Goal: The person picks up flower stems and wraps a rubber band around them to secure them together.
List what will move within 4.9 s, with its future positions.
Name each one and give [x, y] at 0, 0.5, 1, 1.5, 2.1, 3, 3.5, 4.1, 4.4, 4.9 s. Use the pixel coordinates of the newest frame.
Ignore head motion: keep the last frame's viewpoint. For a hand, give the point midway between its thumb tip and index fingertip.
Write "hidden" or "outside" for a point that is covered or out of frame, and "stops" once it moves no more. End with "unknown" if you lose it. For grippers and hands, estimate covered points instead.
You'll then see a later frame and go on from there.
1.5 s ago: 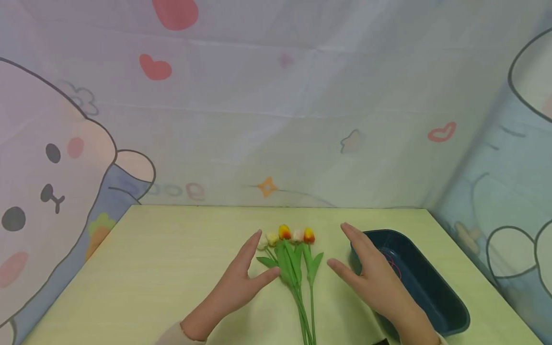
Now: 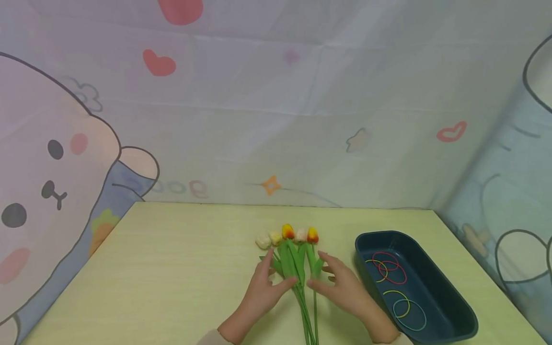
bunch of tulips: [298, 280] [298, 280] [298, 280] [299, 279] [300, 280] [299, 283] [298, 283] [295, 271] [286, 261] [276, 253]
left hand: [281, 256] [280, 260] [289, 268] [294, 272] [301, 280] [306, 288] [304, 289] [300, 275] [294, 262] [288, 253]
right hand: [308, 260] [310, 265] [309, 270] [309, 274] [307, 279] [302, 282] [301, 281] [297, 268] [297, 265] [291, 268]

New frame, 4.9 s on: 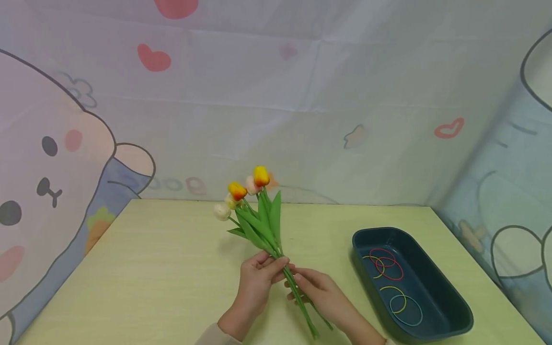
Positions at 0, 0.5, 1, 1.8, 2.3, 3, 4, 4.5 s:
bunch of tulips: [273, 250] [272, 251] [272, 251] [266, 248] [268, 248] [266, 247] stops
right hand: [288, 265] [286, 278] [285, 275] [285, 275] [286, 274] [288, 274] [365, 256] [382, 262]

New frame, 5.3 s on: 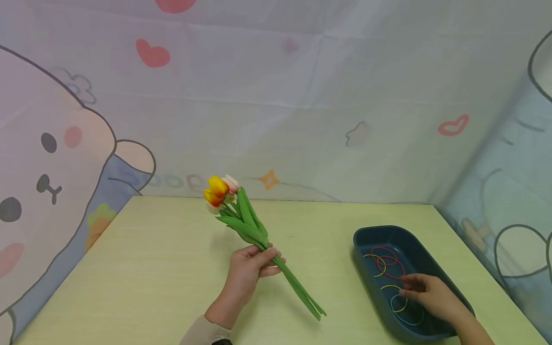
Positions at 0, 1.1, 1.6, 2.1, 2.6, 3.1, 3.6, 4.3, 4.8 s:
bunch of tulips: [262, 243] [264, 244] [264, 244] [260, 241] [253, 236] [250, 235] [249, 235] [252, 236] [257, 239]
light green rubber band: [407, 310] [406, 311] [407, 309] [398, 289] [393, 283] [372, 289] [360, 297] [341, 293] [332, 291]
left hand: [275, 245] [278, 247] [277, 246] [273, 242] [266, 237] [264, 235] [263, 234] [266, 235] [270, 240]
right hand: [390, 278] [392, 292] [393, 288] [394, 275] [388, 265] [372, 268] [356, 276] [342, 273] [334, 270]

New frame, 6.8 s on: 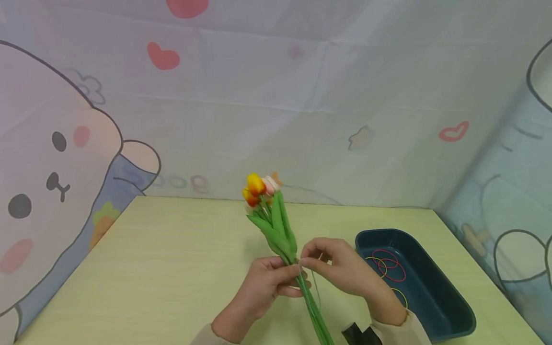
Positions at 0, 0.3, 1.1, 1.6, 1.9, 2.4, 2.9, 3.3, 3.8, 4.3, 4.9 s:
bunch of tulips: [289, 258] [291, 260] [277, 250] [259, 242] [254, 237] [241, 226] [237, 226] [231, 225] [244, 226] [261, 234] [263, 243]
light green rubber band: [310, 286] [306, 278] [303, 279] [295, 271] [282, 267] [266, 256] [263, 259] [262, 262] [271, 265] [293, 268] [295, 272]
left hand: [301, 262] [305, 265] [285, 260] [265, 246] [261, 237] [247, 223] [244, 221] [246, 222] [261, 231] [275, 244] [273, 250]
right hand: [297, 257] [295, 253] [322, 250] [323, 247] [301, 255] [275, 271] [260, 285] [256, 293] [273, 285] [307, 259] [322, 247]

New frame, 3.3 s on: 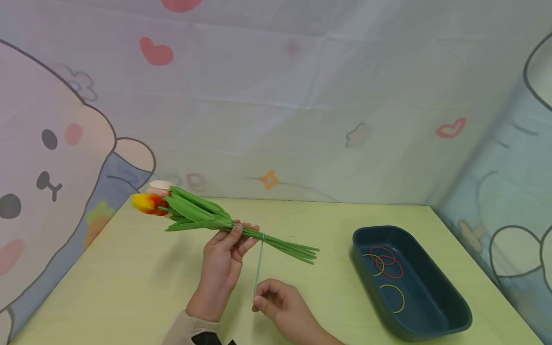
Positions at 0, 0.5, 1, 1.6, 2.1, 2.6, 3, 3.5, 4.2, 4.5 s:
bunch of tulips: [228, 223] [241, 225] [259, 233] [260, 242] [249, 234] [241, 227] [235, 225] [240, 223] [250, 235] [240, 229]
light green rubber band: [260, 261] [269, 264] [291, 267] [293, 270] [276, 263] [267, 260] [262, 262] [274, 260] [281, 271] [270, 261]
left hand: [243, 221] [258, 230] [272, 242] [270, 249] [257, 232] [253, 225] [255, 227] [258, 232] [259, 240] [250, 229]
right hand: [253, 292] [271, 284] [305, 257] [320, 245] [295, 255] [261, 280] [257, 286] [291, 266] [312, 253] [286, 264]

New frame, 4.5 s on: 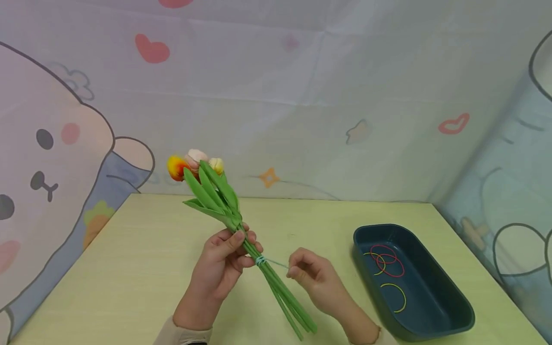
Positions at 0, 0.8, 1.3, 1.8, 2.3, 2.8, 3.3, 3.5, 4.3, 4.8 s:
bunch of tulips: [237, 229] [233, 226] [258, 233] [253, 234] [242, 233] [240, 232] [238, 233] [237, 233] [244, 237] [263, 244]
light green rubber band: [268, 262] [266, 261] [281, 270] [276, 275] [262, 266] [258, 263] [258, 267] [257, 267] [260, 266] [277, 277]
left hand: [248, 229] [254, 227] [272, 242] [264, 238] [249, 226] [246, 226] [243, 226] [243, 226] [251, 229] [271, 242]
right hand: [285, 265] [258, 286] [288, 264] [292, 267] [289, 274] [287, 284] [286, 292] [283, 293] [284, 286] [283, 276]

